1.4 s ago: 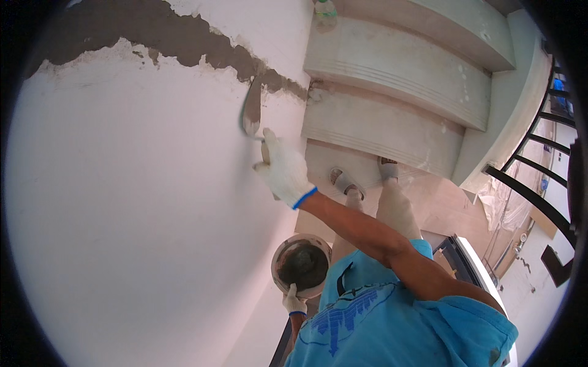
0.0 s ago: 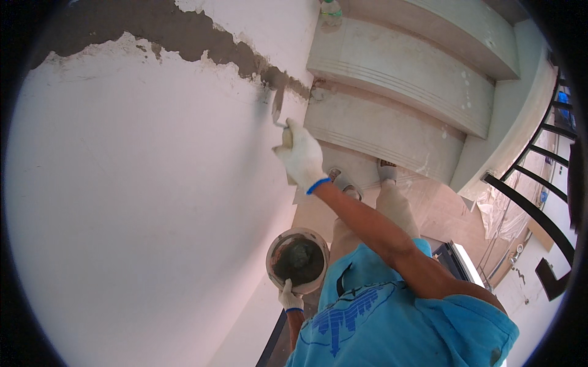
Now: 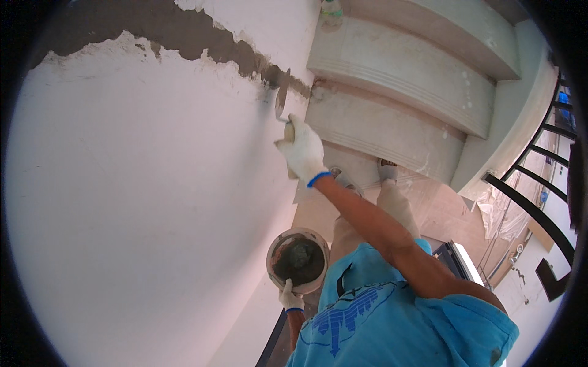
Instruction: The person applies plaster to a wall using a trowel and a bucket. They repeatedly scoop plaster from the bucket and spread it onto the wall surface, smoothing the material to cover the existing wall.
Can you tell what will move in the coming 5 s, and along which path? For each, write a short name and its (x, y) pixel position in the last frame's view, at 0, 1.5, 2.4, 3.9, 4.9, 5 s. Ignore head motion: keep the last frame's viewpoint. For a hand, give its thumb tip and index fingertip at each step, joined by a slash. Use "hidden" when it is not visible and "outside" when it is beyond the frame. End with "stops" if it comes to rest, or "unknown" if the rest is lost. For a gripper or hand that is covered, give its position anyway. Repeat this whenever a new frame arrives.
pointed metal trowel with wooden handle: (280, 106) (292, 146) (344, 191) (338, 183) (338, 148) (325, 135)
small pale bucket of plaster: (299, 261) (304, 233) (327, 196) (332, 198) (314, 206) (312, 212)
left hand: (289, 280)/(285, 275) (291, 252)/(285, 246) (305, 207)/(300, 203) (312, 200)/(303, 191) (294, 222)/(289, 216) (293, 228)/(288, 221)
right hand: (276, 143)/(291, 117) (315, 178)/(309, 148) (370, 183)/(367, 180) (360, 192)/(356, 189) (366, 179)/(352, 159) (351, 172)/(339, 150)

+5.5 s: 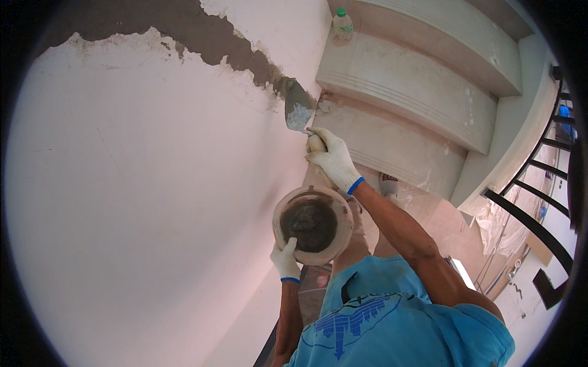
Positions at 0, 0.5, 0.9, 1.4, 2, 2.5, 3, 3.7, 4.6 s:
pointed metal trowel with wooden handle: (300, 117) (289, 114) (272, 116) (259, 124) (274, 106) (270, 108) (280, 110) (262, 123) (262, 128)
right hand: (309, 157)/(309, 133) (297, 154)/(302, 128) (274, 158)/(285, 134) (265, 172)/(278, 137) (276, 149)/(289, 121) (277, 161)/(287, 124) (283, 152)/(295, 124) (269, 172)/(278, 137) (277, 173)/(282, 137)

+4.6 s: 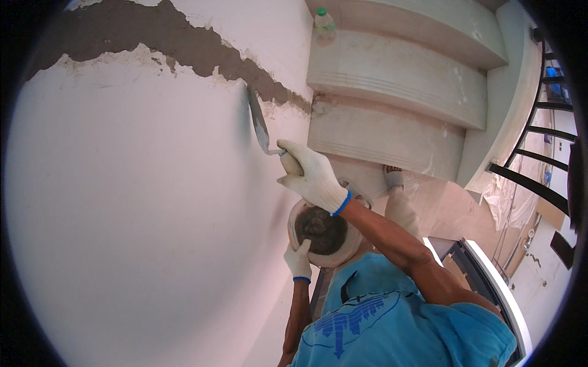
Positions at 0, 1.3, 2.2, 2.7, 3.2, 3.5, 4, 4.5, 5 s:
pointed metal trowel with wooden handle: (263, 136) (285, 123) (275, 119) (248, 125) (263, 110) (244, 132) (282, 120) (278, 121) (274, 122)
right hand: (284, 178)/(284, 142) (294, 161)/(301, 132) (284, 162)/(290, 128) (262, 173)/(265, 137) (271, 154)/(279, 125) (267, 176)/(268, 146) (286, 153)/(293, 133) (280, 157)/(287, 133) (280, 164)/(286, 136)

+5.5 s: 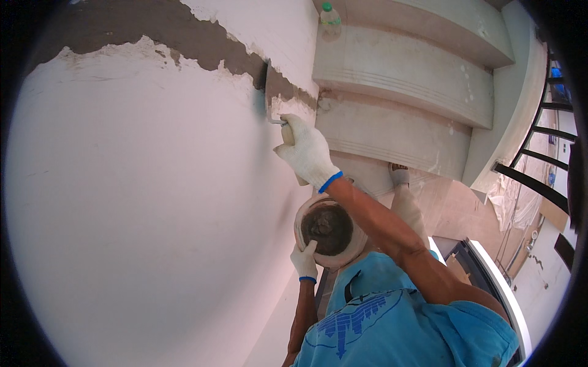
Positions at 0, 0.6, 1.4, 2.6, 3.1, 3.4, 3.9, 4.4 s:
pointed metal trowel with wooden handle: (272, 106) (244, 111) (259, 124) (283, 136) (288, 122) (261, 104) stops
right hand: (280, 148)/(285, 120) (260, 161)/(266, 127) (278, 169)/(279, 133) (305, 175)/(305, 147) (303, 170)/(313, 149) (282, 151)/(290, 134) (290, 148)/(298, 132) (291, 148)/(299, 135)

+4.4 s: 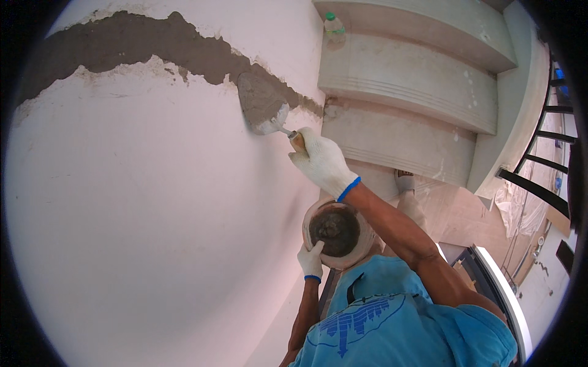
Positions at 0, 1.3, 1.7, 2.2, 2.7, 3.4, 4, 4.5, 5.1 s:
pointed metal trowel with wooden handle: (266, 113) (270, 112) (279, 130) (283, 130) (273, 140) (266, 130) (267, 130) (268, 137) (273, 147)
right hand: (295, 155)/(303, 142) (288, 151)/(293, 142) (297, 168)/(298, 163) (295, 167)/(297, 163) (286, 175)/(288, 172) (284, 169)/(288, 162) (287, 169)/(290, 159) (289, 174)/(292, 164) (297, 186)/(302, 171)

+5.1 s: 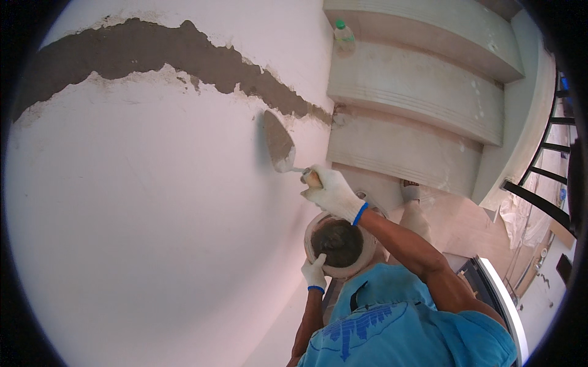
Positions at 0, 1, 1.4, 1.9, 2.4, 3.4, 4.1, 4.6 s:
pointed metal trowel with wooden handle: (282, 153) (283, 114) (272, 140) (273, 150) (277, 131) (283, 120) (366, 188) (383, 214)
small pale bucket of plaster: (340, 242) (341, 244) (340, 244) (340, 244) (340, 244) (341, 245) (345, 232) (359, 215)
left hand: (324, 254)/(320, 250) (325, 256)/(321, 252) (323, 256)/(319, 252) (323, 256)/(320, 252) (323, 256)/(320, 253) (324, 257)/(321, 253) (328, 244)/(323, 239) (341, 225)/(336, 222)
right hand: (304, 192)/(309, 178) (292, 156)/(303, 137) (294, 175)/(302, 155) (296, 183)/(304, 163) (293, 170)/(302, 152) (299, 158)/(307, 141) (390, 212)/(389, 198) (414, 211)/(409, 205)

